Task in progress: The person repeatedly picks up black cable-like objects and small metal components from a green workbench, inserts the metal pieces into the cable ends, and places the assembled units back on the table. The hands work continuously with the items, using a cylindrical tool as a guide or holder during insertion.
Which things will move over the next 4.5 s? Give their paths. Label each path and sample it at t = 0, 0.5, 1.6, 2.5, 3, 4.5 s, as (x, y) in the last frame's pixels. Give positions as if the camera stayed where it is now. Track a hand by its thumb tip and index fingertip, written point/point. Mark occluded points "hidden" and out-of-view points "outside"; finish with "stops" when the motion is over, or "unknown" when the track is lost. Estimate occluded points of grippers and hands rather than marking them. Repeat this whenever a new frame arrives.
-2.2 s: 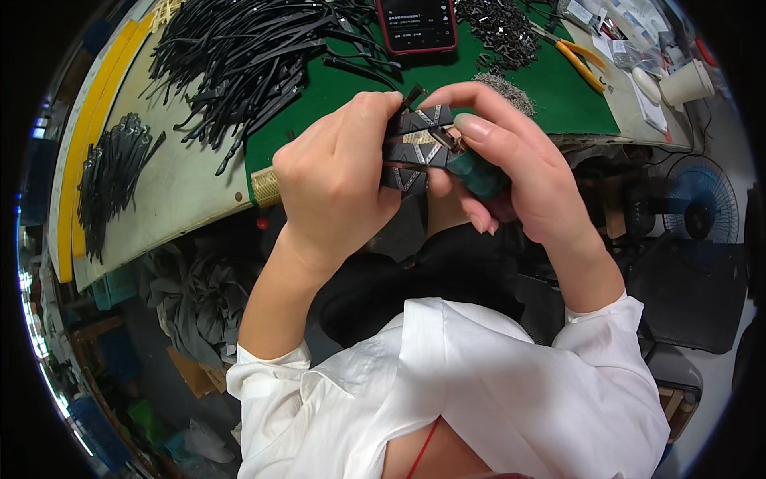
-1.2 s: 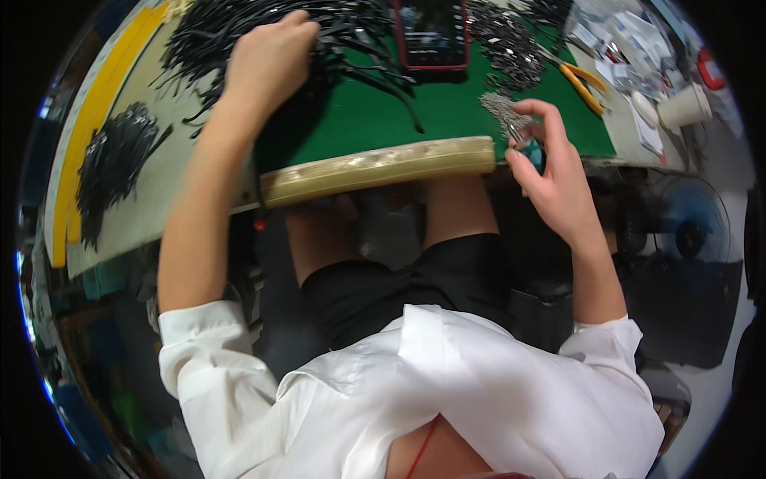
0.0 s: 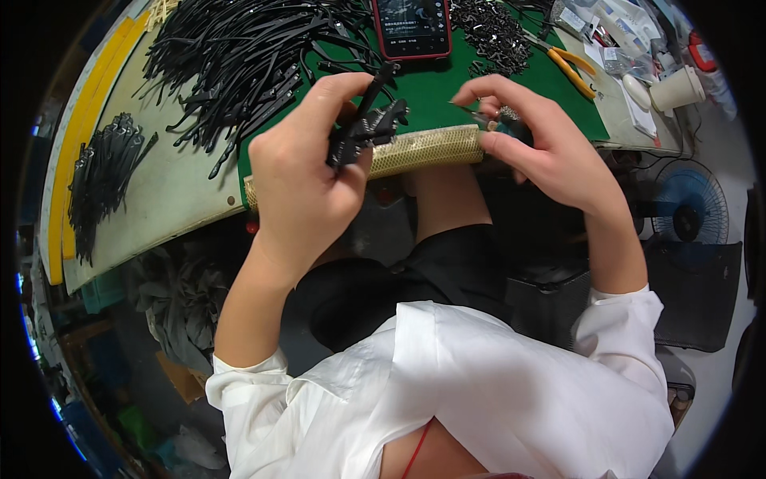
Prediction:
bunch of black eyeglass temple arms: (363, 127) (395, 138) (285, 76) (220, 90) (259, 80) (374, 130)
teal electric screwdriver: (511, 127) (468, 164) (539, 133) (534, 143) (531, 141) (429, 154)
left hand: (360, 130)/(368, 78) (370, 149)/(393, 92) (269, 53)/(251, 45) (246, 102)/(256, 72) (295, 95)/(290, 81) (340, 139)/(351, 95)
right hand: (488, 140)/(467, 105) (443, 137)/(418, 106) (513, 130)/(521, 94) (524, 151)/(510, 126) (521, 150)/(505, 124) (398, 160)/(421, 93)

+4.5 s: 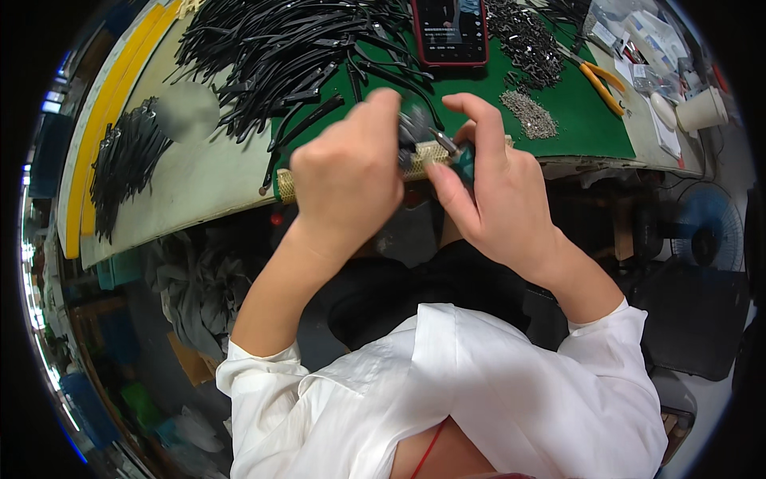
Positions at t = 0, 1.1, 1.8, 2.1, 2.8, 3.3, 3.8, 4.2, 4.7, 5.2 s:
bunch of black eyeglass temple arms: (409, 134) (291, 103) (319, 124) (368, 141) (413, 173) (376, 120) (345, 75) (309, 64) (329, 95) (404, 150)
teal electric screwdriver: (462, 162) (557, 153) (543, 142) (539, 139) (476, 190) (447, 169) (552, 147) (555, 165) (549, 157) (533, 153)
left hand: (375, 140)/(388, 99) (327, 110)/(325, 74) (346, 128)/(341, 90) (383, 135)/(378, 99) (390, 166)/(410, 120) (346, 135)/(359, 98) (351, 88)/(328, 71) (339, 75)/(327, 71) (361, 108)/(364, 68) (397, 161)/(413, 110)
right hand: (431, 166)/(457, 102) (548, 159)/(538, 134) (536, 143)/(525, 118) (527, 142)/(511, 113) (463, 147)/(441, 127) (424, 172)/(433, 102) (527, 148)/(537, 103) (548, 171)/(538, 144) (544, 157)/(530, 135) (515, 167)/(492, 128)

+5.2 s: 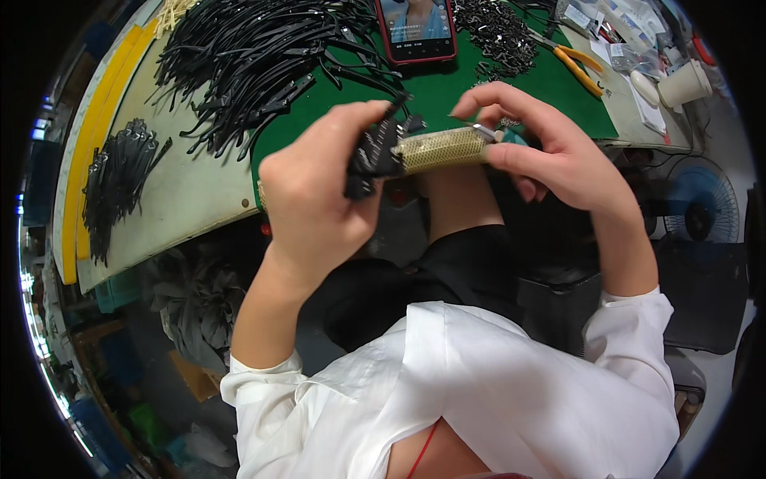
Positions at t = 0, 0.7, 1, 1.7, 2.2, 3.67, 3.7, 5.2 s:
bunch of black eyeglass temple arms: (376, 148) (395, 164) (343, 89) (351, 78) (324, 78) (331, 113) (338, 120) (268, 97)
teal electric screwdriver: (510, 140) (446, 168) (447, 157) (542, 134) (531, 150) (514, 122) (506, 122) (458, 170)
left hand: (371, 161)/(380, 108) (379, 159)/(384, 113) (324, 109)/(327, 74) (361, 90)/(345, 69) (299, 96)/(300, 66) (361, 118)/(353, 97) (360, 123)/(352, 99) (268, 108)/(258, 79)
right hand: (492, 156)/(466, 119) (438, 144)/(433, 117) (426, 157)/(428, 110) (517, 128)/(520, 103) (521, 153)/(507, 117) (490, 137)/(470, 108) (480, 142)/(459, 111) (427, 177)/(433, 124)

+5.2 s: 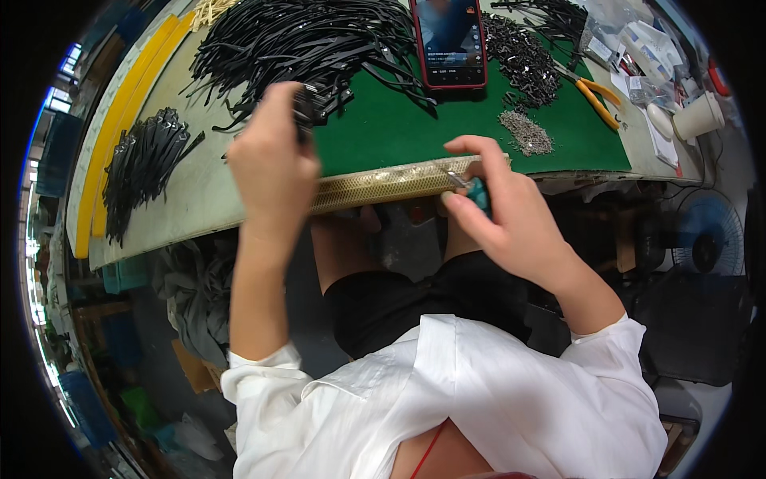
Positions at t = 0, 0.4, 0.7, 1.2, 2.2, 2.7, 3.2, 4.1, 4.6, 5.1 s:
bunch of black eyeglass temple arms: (306, 110) (384, 61) (395, 71) (357, 122) (307, 37) (360, 164) (347, 121) (341, 135) (395, 159) (400, 180)
teal electric screwdriver: (476, 194) (514, 185) (514, 191) (517, 194) (494, 81) (555, 147) (546, 163) (528, 154) (512, 179) (483, 195)
left hand: (305, 121)/(299, 93) (384, 73)/(385, 49) (385, 85)/(402, 66) (320, 139)/(350, 117) (347, 46)/(334, 31) (379, 179)/(385, 145) (386, 124)/(375, 104) (372, 137)/(362, 101) (419, 161)/(407, 144) (411, 161)/(408, 131)
right hand: (449, 198)/(457, 150) (490, 193)/(492, 155) (491, 197)/(492, 163) (493, 198)/(493, 165) (494, 80)/(452, 47) (541, 151)/(536, 117) (535, 171)/(528, 148) (524, 159)/(512, 138) (491, 172)/(465, 135) (463, 180)/(437, 145)

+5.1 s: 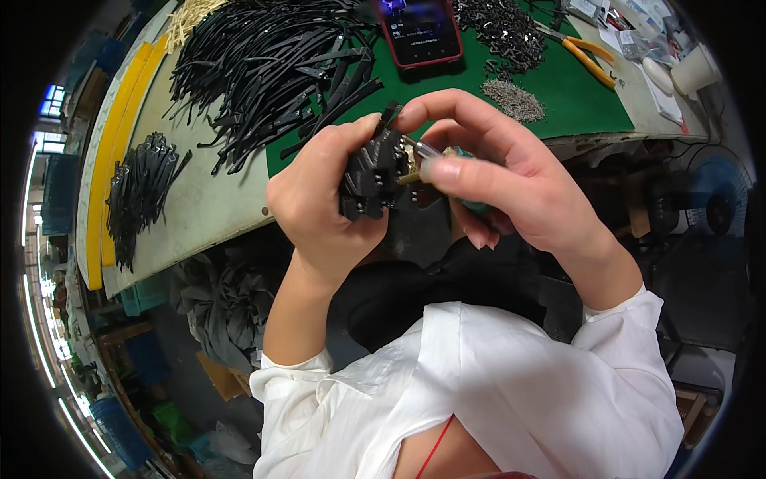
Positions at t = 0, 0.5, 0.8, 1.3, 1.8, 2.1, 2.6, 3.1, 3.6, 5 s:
bunch of black eyeglass temple arms: (373, 171) (386, 151) (353, 95) (318, 85) (352, 161) (333, 136) (346, 141) (345, 140) (337, 130) (397, 167)
teal electric screwdriver: (463, 177) (429, 165) (493, 150) (505, 52) (516, 3) (542, 132) (524, 128) (518, 120) (509, 116) (453, 160)
left hand: (384, 149)/(373, 119) (364, 161)/(367, 124) (334, 111)/(327, 88) (321, 98)/(309, 84) (381, 179)/(369, 154) (358, 144)/(345, 122) (365, 148)/(358, 119) (367, 147)/(359, 119) (364, 133)/(353, 105) (376, 163)/(384, 117)
right hand: (436, 163)/(407, 129) (407, 175)/(413, 102) (463, 162)/(467, 105) (490, 60)/(455, 18) (494, 19)/outside (530, 139)/(517, 115) (514, 130)/(502, 110) (510, 125)/(500, 102) (507, 121)/(495, 100) (431, 153)/(428, 103)

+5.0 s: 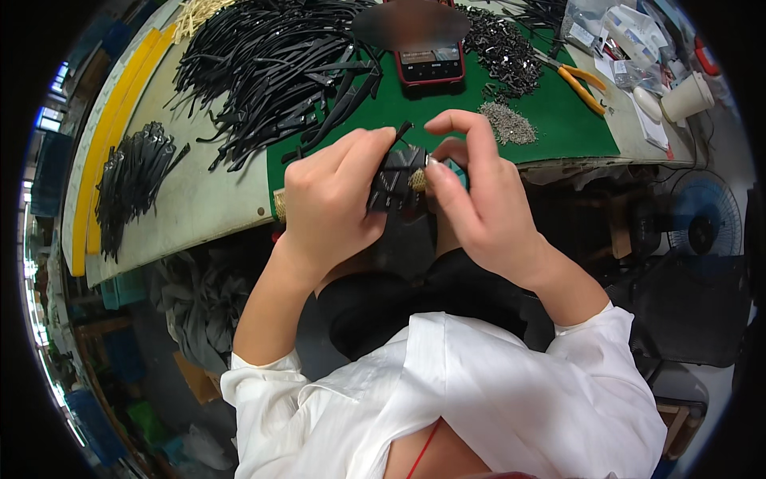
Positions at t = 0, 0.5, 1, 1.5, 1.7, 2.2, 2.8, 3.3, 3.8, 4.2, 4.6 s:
bunch of black eyeglass temple arms: (397, 177) (367, 90) (310, 44) (323, 98) (324, 103) (324, 113) (370, 185) (385, 198) (336, 61) (356, 59) outside
teal electric screwdriver: (451, 175) (489, 182) (530, 150) (525, 149) (519, 149) (515, 145) (465, 190) (454, 200) (465, 185) (525, 166) (535, 154)
left hand: (377, 173)/(390, 129) (351, 106)/(345, 85) (341, 64)/(328, 59) (351, 108)/(352, 75) (353, 121)/(355, 77) (364, 128)/(358, 98) (377, 165)/(381, 122) (405, 181)/(383, 133) (323, 69)/(329, 38) (329, 67)/(331, 54) (308, 4)/outside
right hand: (431, 167)/(432, 120) (463, 187)/(473, 138) (518, 156)/(510, 133) (516, 154)/(503, 133) (513, 155)/(501, 135) (502, 156)/(489, 130) (441, 185)/(410, 138) (445, 160)/(425, 146) (432, 191)/(448, 137) (497, 167)/(504, 130) (524, 158)/(518, 133)

